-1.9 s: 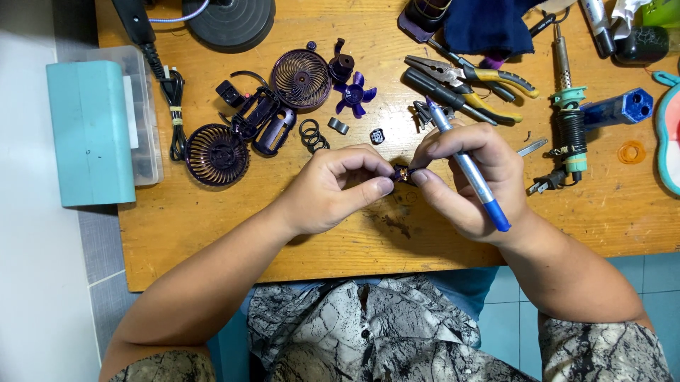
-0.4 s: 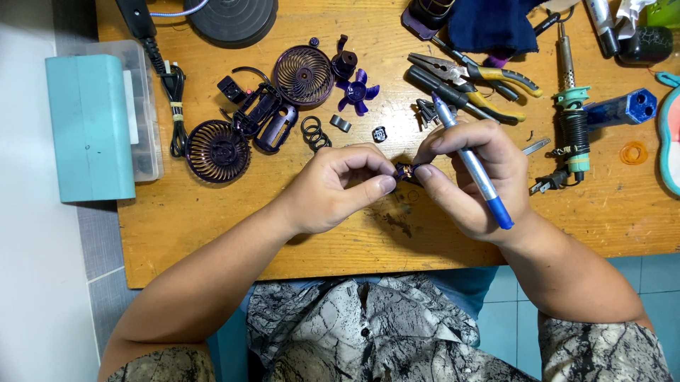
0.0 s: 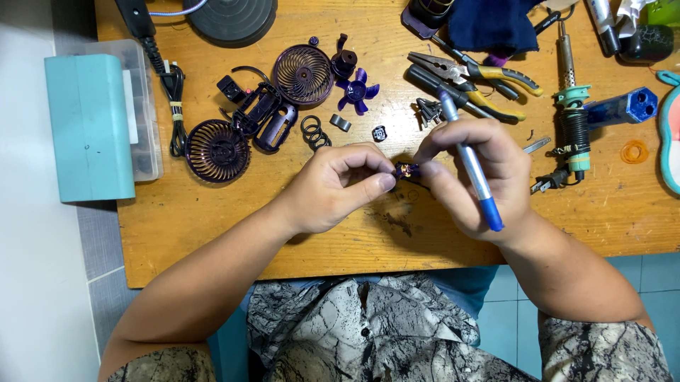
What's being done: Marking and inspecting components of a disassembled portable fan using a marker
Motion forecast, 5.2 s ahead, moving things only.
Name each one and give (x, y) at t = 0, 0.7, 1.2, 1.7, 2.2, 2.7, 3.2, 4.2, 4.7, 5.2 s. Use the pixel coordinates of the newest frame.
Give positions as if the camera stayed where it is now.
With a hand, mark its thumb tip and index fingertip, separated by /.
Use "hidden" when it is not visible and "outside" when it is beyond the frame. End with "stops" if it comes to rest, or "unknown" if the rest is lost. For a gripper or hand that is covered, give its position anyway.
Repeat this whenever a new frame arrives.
blue and silver marker: (470, 159) (502, 178) (477, 207) (479, 206) (479, 206) (479, 203) (483, 201) (482, 200) (479, 201) (476, 205)
small fan motor with copper coils: (404, 171) (394, 170) (388, 162) stops
left hand: (391, 181)/(394, 178) (383, 181)/(389, 174) (381, 174)/(390, 171) (381, 175)/(388, 172) (382, 173)/(386, 177) (380, 173)/(385, 178) (380, 173)/(384, 180) (380, 171)/(382, 182) stops
right hand: (428, 164)/(438, 141) (474, 178)/(469, 149) (439, 201)/(435, 176) (440, 198)/(436, 173) (440, 198)/(437, 173) (440, 197)/(437, 170) (444, 194)/(439, 168) (443, 193)/(439, 167) (441, 195)/(437, 169) (436, 197)/(433, 171)

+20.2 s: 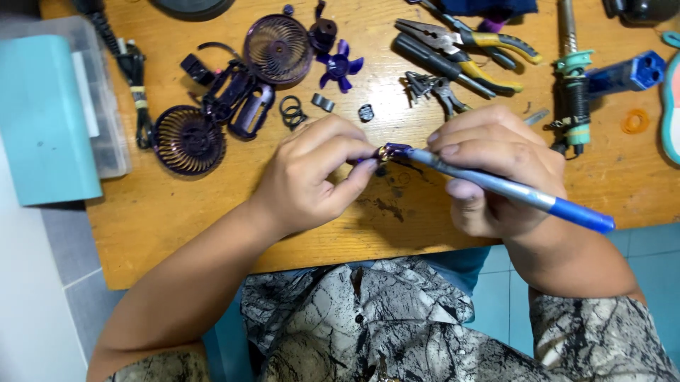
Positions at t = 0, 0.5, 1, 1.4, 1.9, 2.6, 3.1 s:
blue and silver marker: (506, 189) (511, 187) (510, 183) (508, 178) (510, 180) (510, 181) (451, 145)
small fan motor with copper coils: (382, 154) (383, 155) (385, 154) (385, 154) (386, 152) (385, 154) (362, 126)
left hand: (372, 161)/(370, 154) (373, 158)/(369, 153) (373, 156)/(370, 153) (372, 157)/(371, 151) (372, 156)/(371, 150) (372, 156)/(371, 150) (358, 145)/(370, 147)
right hand: (455, 184)/(446, 154) (458, 184)/(448, 157) (457, 178)/(446, 152) (455, 170)/(446, 145) (461, 172)/(447, 147) (457, 176)/(448, 150) (391, 163)/(421, 138)

